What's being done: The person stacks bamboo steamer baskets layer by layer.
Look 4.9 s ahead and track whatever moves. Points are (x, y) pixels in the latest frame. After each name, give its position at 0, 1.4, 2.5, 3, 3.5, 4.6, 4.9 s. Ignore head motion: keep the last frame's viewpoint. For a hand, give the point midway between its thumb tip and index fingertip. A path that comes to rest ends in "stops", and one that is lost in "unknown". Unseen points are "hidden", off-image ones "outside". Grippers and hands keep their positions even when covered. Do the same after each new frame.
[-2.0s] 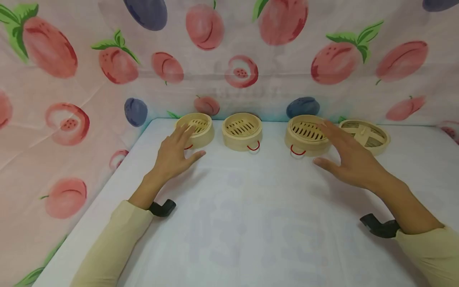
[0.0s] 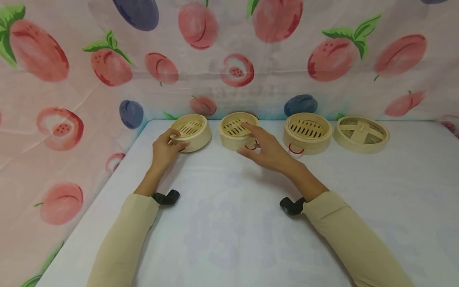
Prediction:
bamboo steamer basket with red handles: (191, 132) (201, 139) (216, 146) (228, 149) (237, 153) (256, 166) (259, 168)
left hand: (185, 139) (188, 148) (199, 154) (210, 155) (218, 156) (237, 168) (239, 170)
right hand: (241, 137) (218, 132) (234, 147) (248, 155) (256, 161) (277, 173) (280, 175)

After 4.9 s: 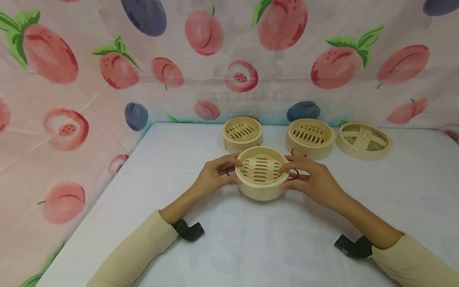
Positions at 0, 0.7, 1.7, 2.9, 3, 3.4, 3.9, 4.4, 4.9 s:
left hand: (242, 173) (244, 177) (244, 180) (229, 153) (227, 149) (225, 142) (226, 136) (232, 136) (235, 138)

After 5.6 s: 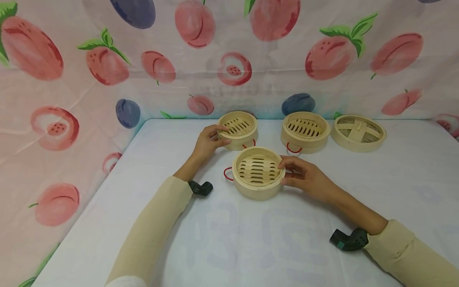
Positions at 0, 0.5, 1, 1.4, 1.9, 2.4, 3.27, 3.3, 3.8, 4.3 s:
bamboo steamer basket with red handles: (237, 130) (238, 129) (238, 130) (238, 127) (243, 125) (250, 131) (255, 147) (255, 147) (258, 156) (261, 159)
left hand: (230, 135) (230, 136) (230, 137) (229, 133) (233, 132) (237, 139) (238, 154) (239, 154) (241, 162) (243, 166)
right hand: (282, 175) (282, 174) (282, 175) (282, 175) (282, 174) (282, 174) (282, 165) stops

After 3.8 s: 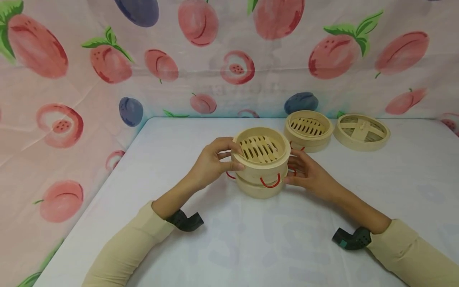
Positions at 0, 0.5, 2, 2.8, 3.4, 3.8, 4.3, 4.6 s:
left hand: (243, 160) (246, 165) (252, 174) stops
right hand: (284, 164) (283, 166) (289, 151) (286, 147) (285, 152) (286, 155) (286, 158) (286, 159)

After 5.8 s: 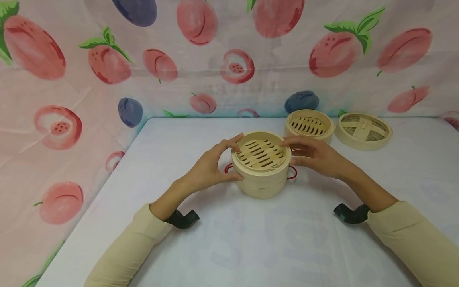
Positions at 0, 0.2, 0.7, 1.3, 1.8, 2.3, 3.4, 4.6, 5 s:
left hand: (242, 166) (242, 164) (237, 157) (240, 157) (240, 158) (239, 159) (240, 157) (240, 150) (243, 150)
right hand: (286, 153) (286, 155) (286, 157) (289, 156) (290, 158) (288, 160) (289, 156) (308, 132) (321, 126)

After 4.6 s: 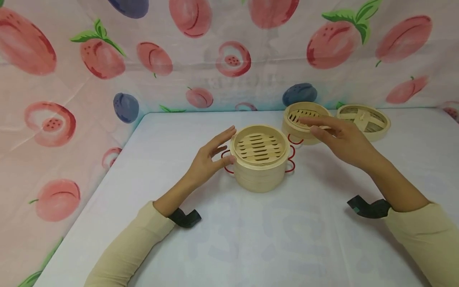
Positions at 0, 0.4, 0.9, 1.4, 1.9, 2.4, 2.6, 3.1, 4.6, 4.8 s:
bamboo steamer basket with red handles: (306, 121) (306, 121) (306, 121) (306, 121) (306, 121) (307, 123) (307, 124) (310, 124) (300, 111) (298, 114)
right hand: (305, 125) (319, 119) (329, 118) (332, 121) (325, 127) (321, 132) (322, 133) (322, 133) (322, 120) (319, 123)

